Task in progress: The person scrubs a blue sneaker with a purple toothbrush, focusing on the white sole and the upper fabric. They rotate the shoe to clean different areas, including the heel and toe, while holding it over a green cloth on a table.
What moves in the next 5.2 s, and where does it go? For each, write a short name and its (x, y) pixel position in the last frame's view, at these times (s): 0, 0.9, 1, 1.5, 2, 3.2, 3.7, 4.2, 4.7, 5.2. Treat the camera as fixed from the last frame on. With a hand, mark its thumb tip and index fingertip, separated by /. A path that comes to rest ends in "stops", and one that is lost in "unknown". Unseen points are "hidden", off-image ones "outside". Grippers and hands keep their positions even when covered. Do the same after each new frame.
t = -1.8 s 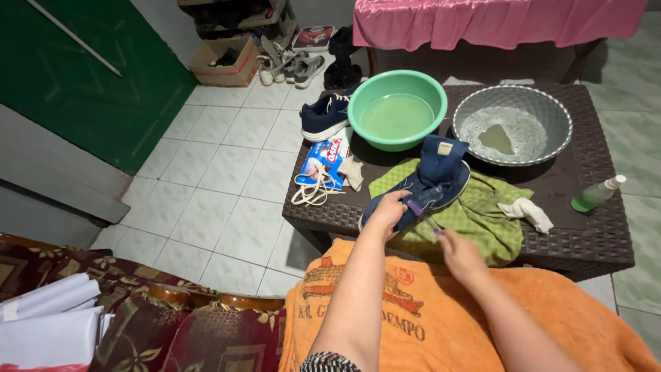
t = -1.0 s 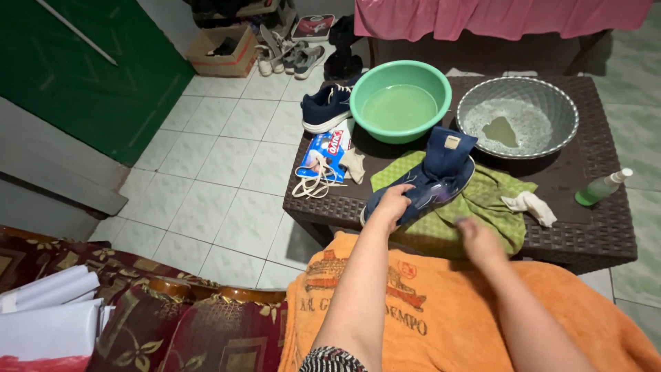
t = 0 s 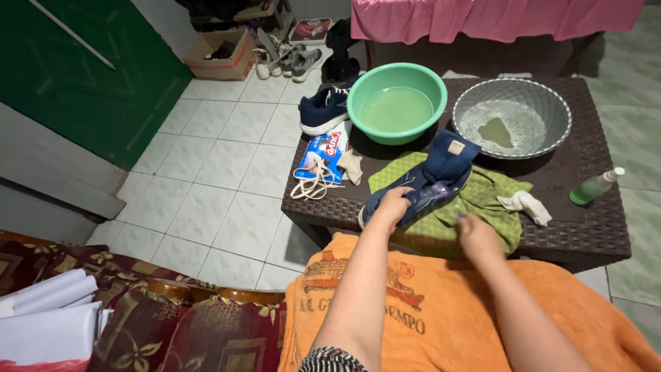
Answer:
navy sneaker without laces: (423, 189) (425, 189) (424, 191) (420, 191) (419, 193) (412, 179) (418, 187) (418, 193) (421, 199) (423, 198)
purple toothbrush: (450, 204) (433, 211) (454, 203) (427, 211) (457, 198) (491, 157) (451, 183) (452, 203) (472, 201) (435, 208)
left hand: (412, 204)/(416, 191) (411, 204)/(417, 190) (409, 201)/(415, 186) (395, 234)/(359, 198) (400, 220)/(368, 198) (377, 198)/(369, 188) (401, 213)/(370, 202) (392, 226)/(365, 200) (394, 234)/(370, 200) (396, 236)/(372, 201)
right hand: (456, 222)/(458, 222) (446, 225)/(446, 226) (460, 219)/(461, 222) (446, 225)/(444, 220) (462, 215)/(462, 214) (510, 174)/(504, 163) (460, 210)/(458, 196) (473, 228)/(467, 214) (482, 225)/(479, 213) (458, 231)/(454, 216)

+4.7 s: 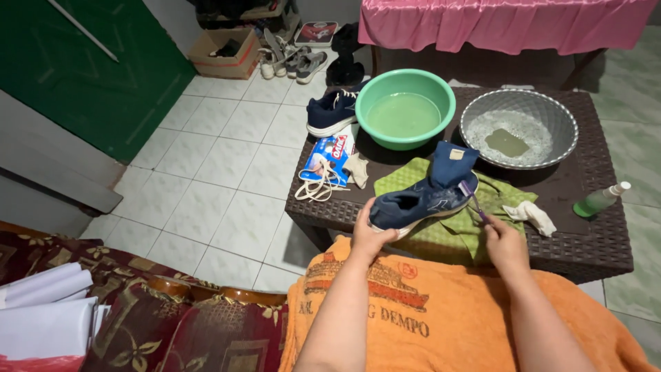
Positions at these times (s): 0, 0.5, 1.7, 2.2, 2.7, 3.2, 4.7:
purple toothbrush: (475, 203) (439, 209) (460, 206) (467, 200) (431, 212) (439, 207) (452, 203)
left hand: (399, 232)/(375, 198) (400, 234)/(377, 199) (398, 230)/(374, 196) (396, 226)/(372, 197) (393, 223)/(373, 198) stops
right hand: (485, 227)/(482, 215) (461, 232)/(457, 217) (469, 227)/(467, 220) (474, 225)/(475, 220) (451, 233)/(450, 225) (453, 228)/(451, 221) (462, 226)/(462, 223)

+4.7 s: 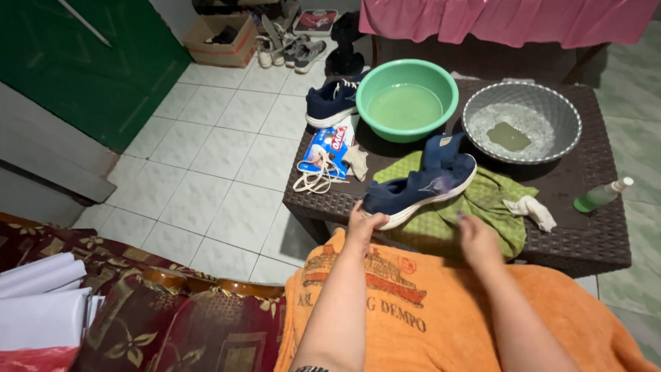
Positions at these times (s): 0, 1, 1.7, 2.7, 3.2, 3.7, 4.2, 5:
navy sneaker without laces: (421, 189) (426, 189) (421, 181) (421, 181) (427, 190) (426, 193) (428, 195) (438, 195)
purple toothbrush: (452, 200) (438, 208) (505, 138) (458, 193) (439, 208) (464, 205) (452, 208) (459, 201)
left hand: (390, 219)/(375, 198) (391, 229)/(375, 195) (392, 212)/(369, 185) (400, 210)/(379, 195) (405, 227)/(381, 194) (407, 230)/(384, 195) (424, 221)/(390, 191) (440, 229)/(399, 196)
right hand: (462, 224)/(462, 220) (452, 227)/(454, 223) (525, 163)/(521, 157) (462, 220)/(462, 216) (457, 224)/(458, 221) (469, 222)/(469, 221) (463, 226)/(466, 227) (467, 223)/(472, 229)

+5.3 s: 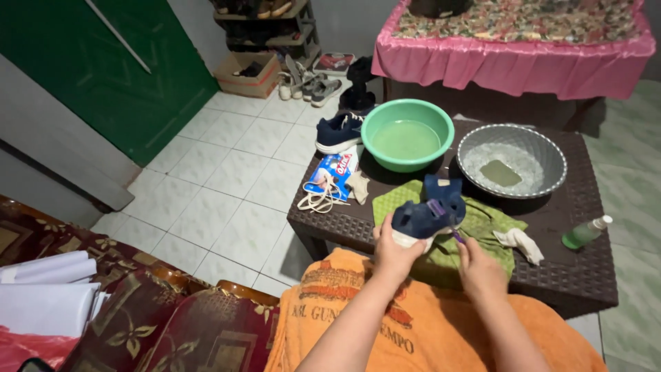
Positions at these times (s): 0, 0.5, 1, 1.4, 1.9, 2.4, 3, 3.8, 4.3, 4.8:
purple toothbrush: (448, 223) (434, 223) (446, 223) (438, 226) (448, 231) (435, 234) (434, 231) (452, 228) (434, 239) (441, 227)
left hand: (427, 241)/(392, 212) (424, 246)/(391, 215) (417, 244)/(390, 215) (421, 246)/(393, 215) (419, 246)/(392, 216) (417, 249)/(392, 216) (416, 251)/(391, 217) (419, 253)/(394, 217) (418, 247)/(394, 212) (414, 249)/(392, 213)
right hand: (455, 242)/(459, 247) (446, 246)/(452, 253) (458, 248)/(456, 241) (450, 250)/(448, 243) (450, 252)/(450, 250) (448, 253)/(448, 255) (449, 252)/(450, 254) (459, 253)/(460, 260) (451, 253)/(457, 256) (448, 247)/(453, 251)

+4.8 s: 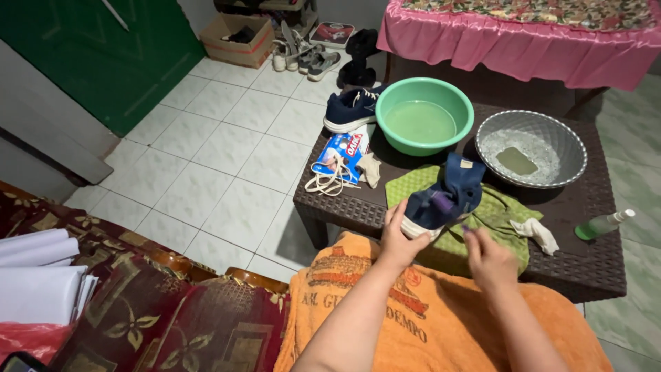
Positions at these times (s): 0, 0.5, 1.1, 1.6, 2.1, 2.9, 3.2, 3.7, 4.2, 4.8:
navy sneaker without laces: (442, 202) (439, 207) (435, 201) (429, 185) (434, 179) (490, 186) (492, 186) (496, 193) (488, 194) (455, 200)
purple toothbrush: (455, 217) (461, 225) (518, 211) (537, 175) (550, 164) (497, 197) (496, 197) (511, 194) (511, 192) (486, 210)
left hand: (430, 239)/(406, 201) (422, 236)/(400, 202) (421, 234)/(406, 196) (407, 215)/(384, 179) (423, 203)/(400, 157) (484, 159)/(498, 149) (488, 160)/(503, 149) (489, 172)/(508, 160) (472, 175)/(488, 161) (424, 196)/(423, 176)
right hand: (463, 238)/(467, 241) (467, 240)/(470, 239) (515, 235)/(504, 244) (558, 195)/(558, 188) (561, 195)/(569, 181) (518, 225)/(514, 211) (514, 223)/(512, 211) (522, 218)/(524, 207) (518, 222)/(517, 212) (498, 235)/(494, 228)

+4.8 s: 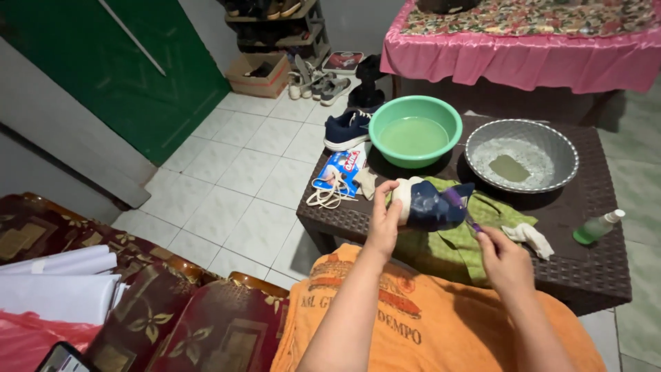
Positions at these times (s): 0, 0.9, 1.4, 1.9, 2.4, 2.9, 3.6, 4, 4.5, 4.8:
navy sneaker without laces: (429, 204) (418, 214) (417, 217) (415, 217) (415, 216) (419, 219) (420, 213) (419, 211) (421, 220) (421, 221)
purple toothbrush: (466, 213) (452, 231) (413, 245) (446, 219) (465, 210) (450, 220) (533, 173) (455, 201) (438, 220) (480, 213)
left hand: (399, 201)/(399, 182) (378, 209)/(382, 199) (385, 218)/(391, 208) (378, 221)/(386, 210) (370, 218)/(382, 209) (382, 217)/(386, 210) (394, 231)/(380, 199) (397, 224)/(376, 197) (401, 234)/(375, 208) (401, 236)/(372, 211)
right hand: (478, 236)/(476, 231) (464, 253)/(464, 247) (437, 262)/(436, 252) (453, 247)/(453, 238) (469, 231)/(469, 226) (458, 234)/(459, 231) (553, 196)/(556, 187) (478, 225)/(469, 212) (458, 245)/(451, 229) (484, 240)/(483, 227)

